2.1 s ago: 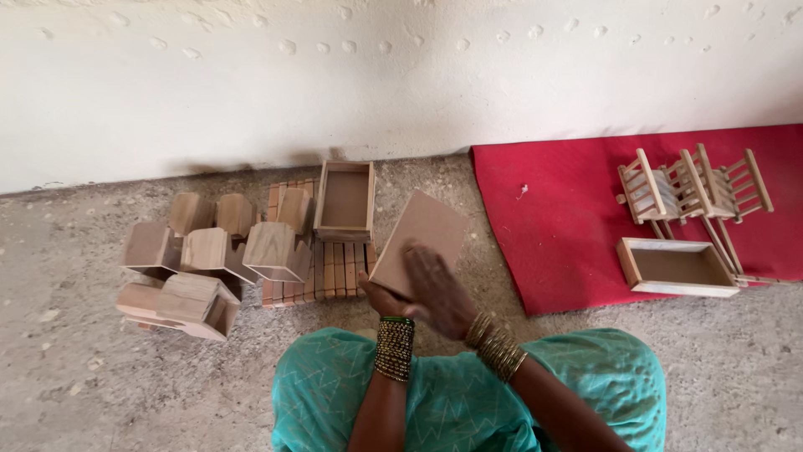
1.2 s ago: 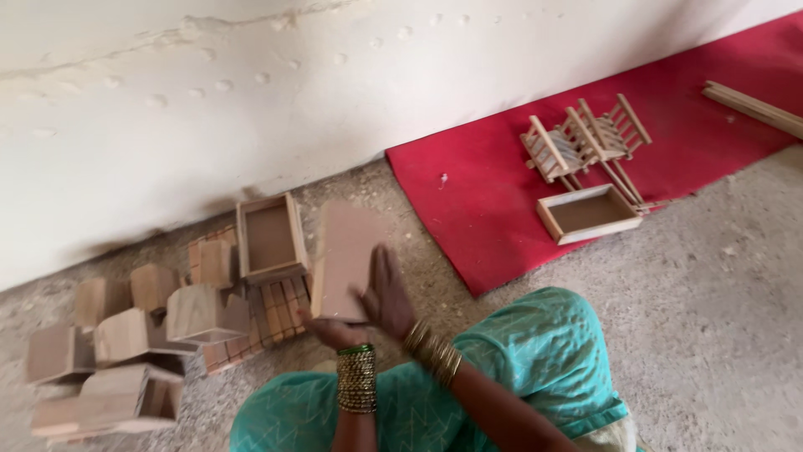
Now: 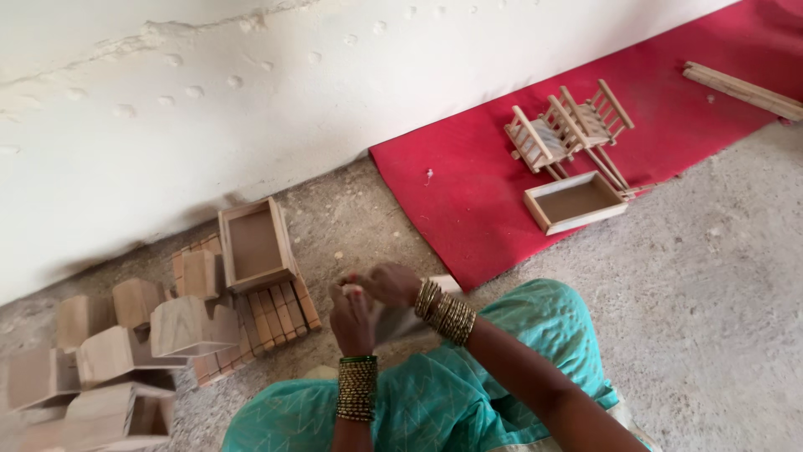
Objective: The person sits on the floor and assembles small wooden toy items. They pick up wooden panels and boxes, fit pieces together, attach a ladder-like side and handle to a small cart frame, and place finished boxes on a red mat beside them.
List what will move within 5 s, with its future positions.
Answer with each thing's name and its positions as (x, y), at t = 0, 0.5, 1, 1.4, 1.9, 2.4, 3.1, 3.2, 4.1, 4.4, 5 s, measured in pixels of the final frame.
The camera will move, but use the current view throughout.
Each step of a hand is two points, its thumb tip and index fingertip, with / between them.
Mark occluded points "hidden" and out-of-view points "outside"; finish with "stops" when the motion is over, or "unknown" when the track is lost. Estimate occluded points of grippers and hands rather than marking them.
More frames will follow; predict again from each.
shallow wooden tray: (401, 311) (375, 273) (241, 231) (245, 234) stops
shallow wooden tray: (576, 202) (576, 202) (576, 202) (576, 202) (577, 202) (571, 208) (404, 295) (401, 276) (369, 263) (363, 262) (370, 262)
left hand: (351, 283)/(347, 278) (395, 277)/(364, 255) (272, 249)/(280, 227) (290, 257)/(280, 234) (282, 274)/(267, 250) (322, 286)/(305, 259) (410, 299)/(391, 265) (404, 294)/(381, 269) (312, 291)/(335, 280) (308, 292)/(333, 278) (318, 291)/(340, 279)
right hand: (352, 280)/(375, 291) (455, 201)/(459, 229) (508, 201)/(507, 227) (540, 184)/(530, 213) (530, 194)/(552, 207) (515, 213)/(544, 208) (402, 302)/(389, 291) (410, 232)/(405, 246) (369, 301)/(365, 252) (362, 329)/(350, 271) (379, 261)/(382, 257)

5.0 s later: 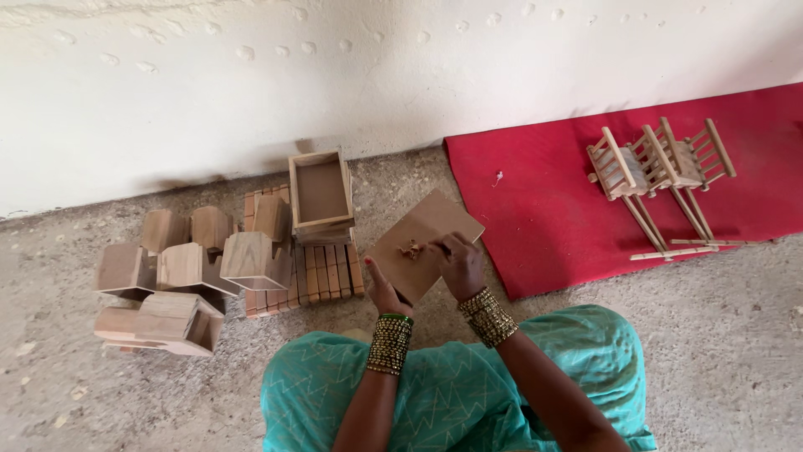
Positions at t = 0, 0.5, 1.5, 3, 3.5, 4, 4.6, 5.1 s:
shallow wooden tray: (424, 246) (423, 247) (417, 241) (421, 241) (427, 244) (431, 247) (432, 253) (440, 259)
left hand: (368, 261)/(387, 256) (367, 260)/(388, 254) (364, 256)/(382, 252) (356, 259)/(384, 252) (356, 260)/(382, 247) (361, 258)/(386, 253) (371, 258)/(392, 253) (388, 261)/(401, 280)
right hand: (432, 247)/(435, 244) (410, 271)/(414, 233) (441, 227)/(430, 205) (400, 315)/(393, 264) (400, 308)/(389, 257) (401, 289)/(400, 239) (416, 240)/(425, 208) (484, 198)/(483, 204)

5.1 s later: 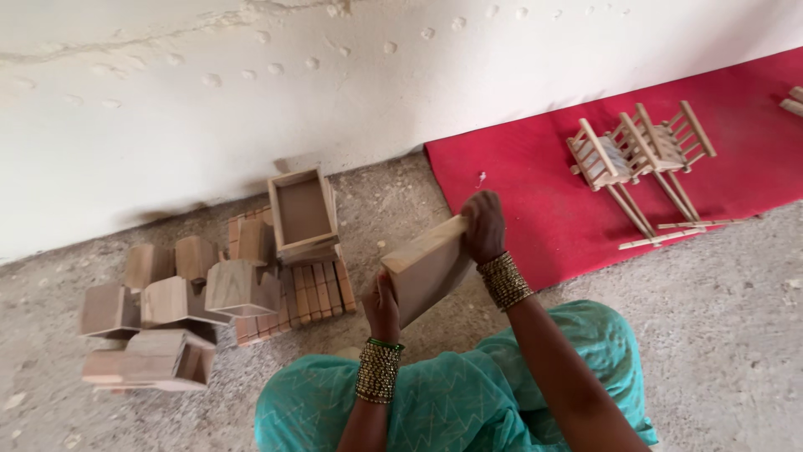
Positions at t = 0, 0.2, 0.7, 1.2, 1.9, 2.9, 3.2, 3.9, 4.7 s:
shallow wooden tray: (428, 267) (441, 261) (457, 270) (407, 284) (426, 278) (444, 272) (438, 281) (456, 275) (284, 217)
left hand: (378, 274)/(393, 291) (382, 275)/(397, 291) (397, 284)/(426, 281) (374, 275)/(385, 275) (396, 280)/(393, 306) (389, 277)/(403, 288) (400, 281)/(403, 291) (406, 281)/(401, 267) (303, 235)/(304, 243)
right hand: (467, 202)/(467, 208) (513, 197)/(493, 218) (502, 198)/(479, 218) (391, 289)/(386, 262) (463, 231)/(441, 232) (402, 299)/(395, 274) (470, 231)/(456, 226) (515, 239)/(514, 255) (550, 239)/(541, 257)

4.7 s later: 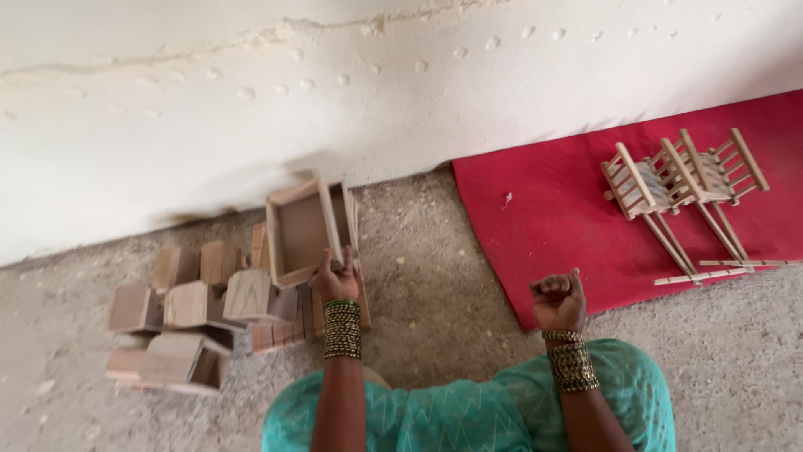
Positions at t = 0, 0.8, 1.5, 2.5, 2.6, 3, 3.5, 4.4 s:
wooden toy cart with railed sides: (637, 187) (637, 187) (651, 207) (461, 283) (460, 281) (458, 282) (453, 283) (448, 285)
left hand: (324, 246)/(324, 254) (324, 248)/(332, 278) (351, 279)/(339, 286) (455, 306)/(415, 270) (452, 303)/(417, 266) (453, 314)/(418, 271) (461, 299)/(428, 285) (455, 303)/(434, 290)
right hand: (578, 267)/(567, 286) (623, 231)/(606, 239) (582, 253)/(585, 252) (458, 246)/(485, 238) (462, 232)/(489, 224) (492, 239)/(511, 214) (489, 263)/(476, 265) (484, 282)/(483, 269)

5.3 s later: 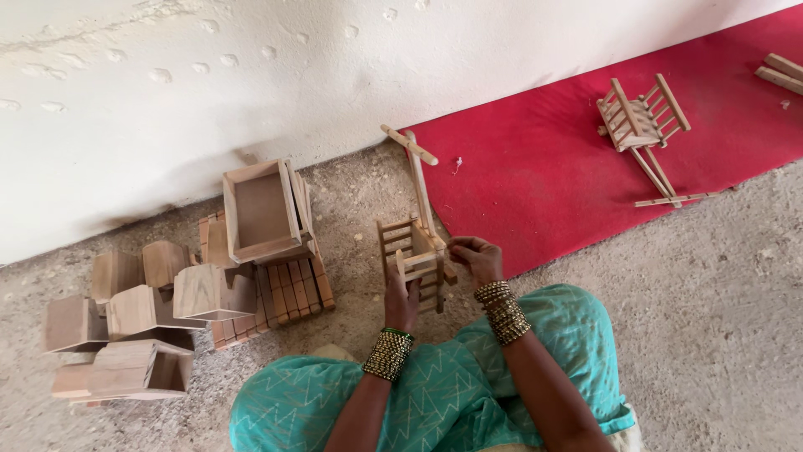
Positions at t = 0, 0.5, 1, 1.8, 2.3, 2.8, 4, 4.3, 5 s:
wooden toy cart with railed sides: (415, 260) (428, 254) (446, 251) (419, 266) stops
left hand: (417, 276)/(398, 259) (436, 282)/(428, 263) (418, 275)/(391, 251) (397, 269)/(398, 281) (398, 267)/(393, 277) (409, 273)/(394, 277) (412, 278)/(395, 272) stops
right hand: (455, 240)/(450, 235) (465, 239)/(456, 241) (464, 227)/(474, 232) (415, 265)/(409, 258) (424, 263)/(413, 237) (416, 277)/(412, 267) (416, 270)/(415, 269) (419, 268)/(414, 262) (405, 254)/(401, 252)

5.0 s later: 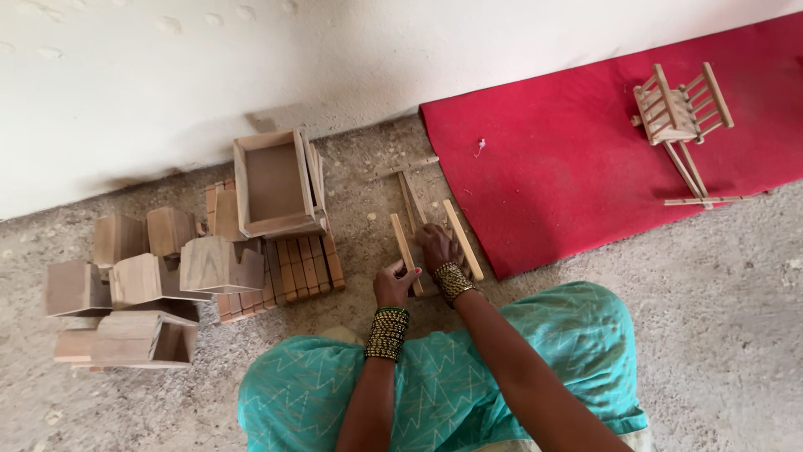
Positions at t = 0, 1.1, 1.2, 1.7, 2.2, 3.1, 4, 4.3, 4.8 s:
wooden toy cart with railed sides: (434, 255) (432, 250) (434, 251) (440, 249) (441, 245) (354, 213) (113, 422) (150, 419) (176, 407)
left hand: (420, 267)/(408, 259) (420, 263)/(410, 255) (421, 265)/(410, 258) (433, 260)/(417, 263) (432, 249)/(394, 243) (326, 219)/(312, 222) outside outside (153, 430)/(132, 432)
right hand: (418, 237)/(414, 234) (424, 277)/(422, 277) (428, 283)/(428, 282) (432, 287)/(422, 271) (427, 289)/(428, 284) (447, 268)/(448, 264) (467, 247)/(469, 242) stops

